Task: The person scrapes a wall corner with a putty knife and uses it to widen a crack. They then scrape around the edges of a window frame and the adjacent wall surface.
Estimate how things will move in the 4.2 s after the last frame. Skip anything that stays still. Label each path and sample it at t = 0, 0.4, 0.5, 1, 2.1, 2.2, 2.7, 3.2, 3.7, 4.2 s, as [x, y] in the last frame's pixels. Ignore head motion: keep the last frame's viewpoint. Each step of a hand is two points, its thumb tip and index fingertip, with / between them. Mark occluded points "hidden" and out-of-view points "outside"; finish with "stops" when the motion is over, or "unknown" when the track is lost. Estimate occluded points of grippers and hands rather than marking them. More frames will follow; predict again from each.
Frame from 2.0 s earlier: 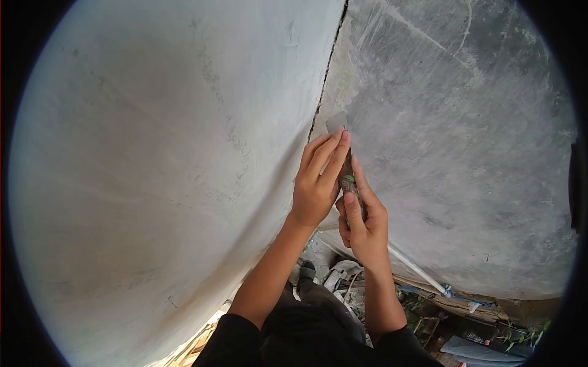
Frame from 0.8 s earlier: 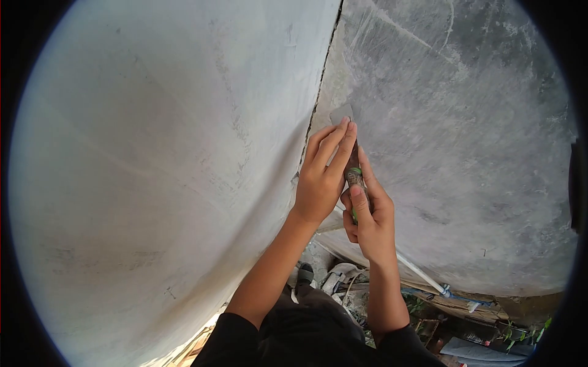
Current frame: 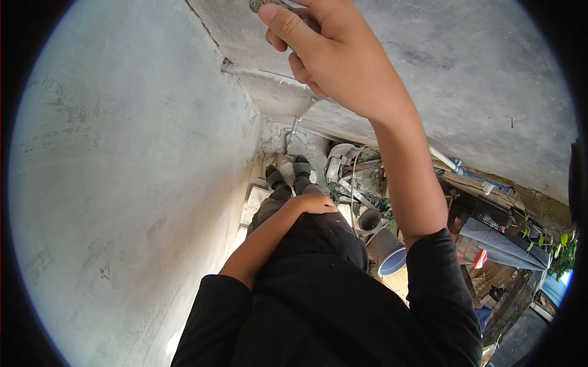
putty knife with green handle: [261, 4] [356, 102] [363, 117] [325, 90] outside outside outside outside outside outside
left hand: [335, 213]/[335, 210] [328, 229]/[326, 212] [329, 228]/[328, 213] [259, 88]/[263, 58] outside outside unknown
right hand: [268, 12]/outside [360, 124]/[360, 91] [366, 138]/[367, 107] [331, 128]/[329, 81] outside outside outside outside [228, 8]/outside [223, 16]/outside

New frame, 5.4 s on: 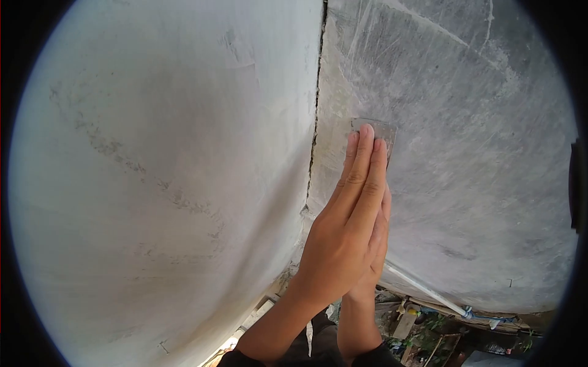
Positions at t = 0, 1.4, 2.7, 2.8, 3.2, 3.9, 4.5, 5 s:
putty knife with green handle: [371, 183] [368, 175] [375, 151] [371, 140] [375, 143] [381, 163] [375, 148] [360, 131]
left hand: [374, 200]/[384, 144] [372, 184]/[382, 113] [381, 171]/[382, 81] [381, 168]/[377, 77] [384, 160]/[371, 63] [389, 181]/[391, 89] [384, 174]/[388, 94] [369, 157]/[374, 73]
right hand: [355, 225]/[369, 183] [344, 212]/[367, 162] [357, 204]/[379, 145] [354, 202]/[372, 142] [350, 195]/[378, 131] [356, 212]/[379, 154] [361, 208]/[378, 149] [346, 201]/[368, 140]

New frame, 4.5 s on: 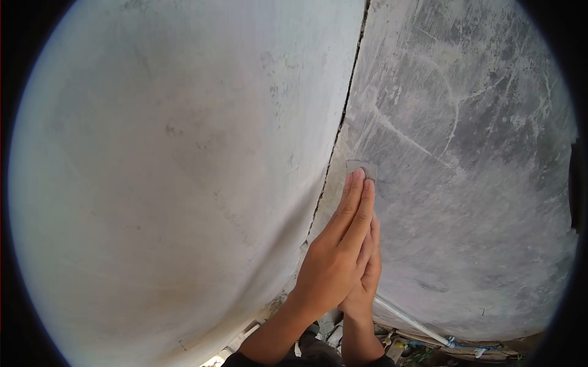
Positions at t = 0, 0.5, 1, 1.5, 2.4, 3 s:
putty knife with green handle: [362, 213] [354, 202] [356, 214] [356, 221] [404, 328] [337, 340]
left hand: [366, 229]/[373, 183] [357, 219]/[366, 170] [360, 227]/[367, 174] [372, 220]/[359, 163] [343, 288]/[340, 255] [312, 334]/[314, 321]
right hand: [350, 249]/[365, 211] [341, 244]/[359, 205] [341, 247]/[362, 207] [354, 261]/[369, 216] [384, 350]/[408, 320] [348, 357]/[345, 345]

